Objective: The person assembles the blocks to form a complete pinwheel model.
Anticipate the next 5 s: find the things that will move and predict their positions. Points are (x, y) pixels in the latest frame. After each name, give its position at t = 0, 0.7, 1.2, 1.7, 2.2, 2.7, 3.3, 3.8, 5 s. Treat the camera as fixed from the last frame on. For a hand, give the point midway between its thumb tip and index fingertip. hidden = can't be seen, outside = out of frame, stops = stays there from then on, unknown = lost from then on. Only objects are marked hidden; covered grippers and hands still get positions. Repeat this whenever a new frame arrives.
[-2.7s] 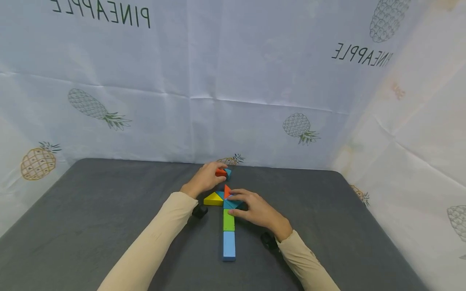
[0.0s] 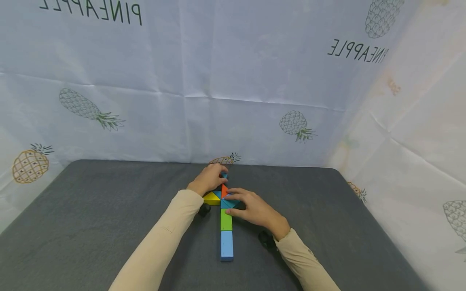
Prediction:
small teal triangular block: (226, 175) (226, 174) (226, 173) (222, 175) (217, 182) (215, 193) (212, 202) (209, 208) (212, 212)
left hand: (227, 178) (229, 176) (229, 174) (225, 177) (220, 184) (216, 196) (215, 204) (214, 214) (211, 217)

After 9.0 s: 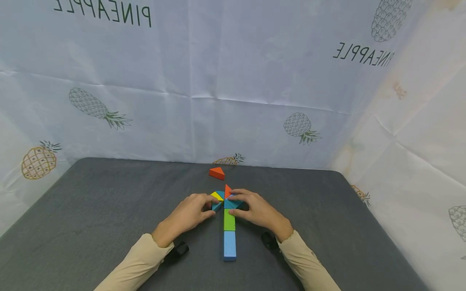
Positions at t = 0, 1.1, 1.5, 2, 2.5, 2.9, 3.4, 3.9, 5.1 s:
left hand: (216, 212) (215, 209) (214, 207) (213, 201) (213, 195) (215, 188) (215, 181) (218, 176) (219, 174)

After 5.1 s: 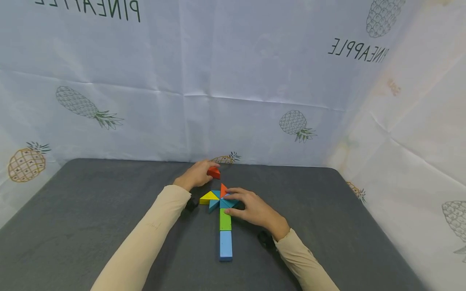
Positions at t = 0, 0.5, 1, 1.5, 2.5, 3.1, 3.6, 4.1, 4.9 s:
red-orange triangular block: (214, 172) (213, 174) (211, 175) (209, 175) (207, 173) (208, 179) (208, 187) (208, 199) (204, 212)
left hand: (214, 173) (212, 175) (211, 176) (209, 176) (207, 174) (208, 181) (209, 189) (207, 202) (203, 216)

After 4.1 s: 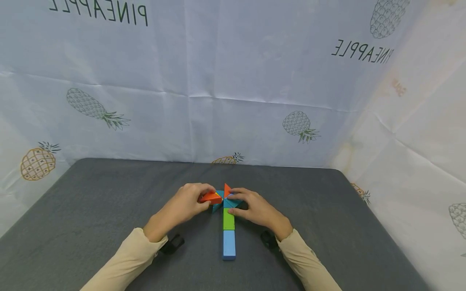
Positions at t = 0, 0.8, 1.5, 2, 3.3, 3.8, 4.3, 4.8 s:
red-orange triangular block: (212, 198) (208, 211) (210, 218) (213, 219) (219, 212) stops
left hand: (211, 201) (207, 215) (208, 224) (209, 225) (218, 218) (215, 212) stops

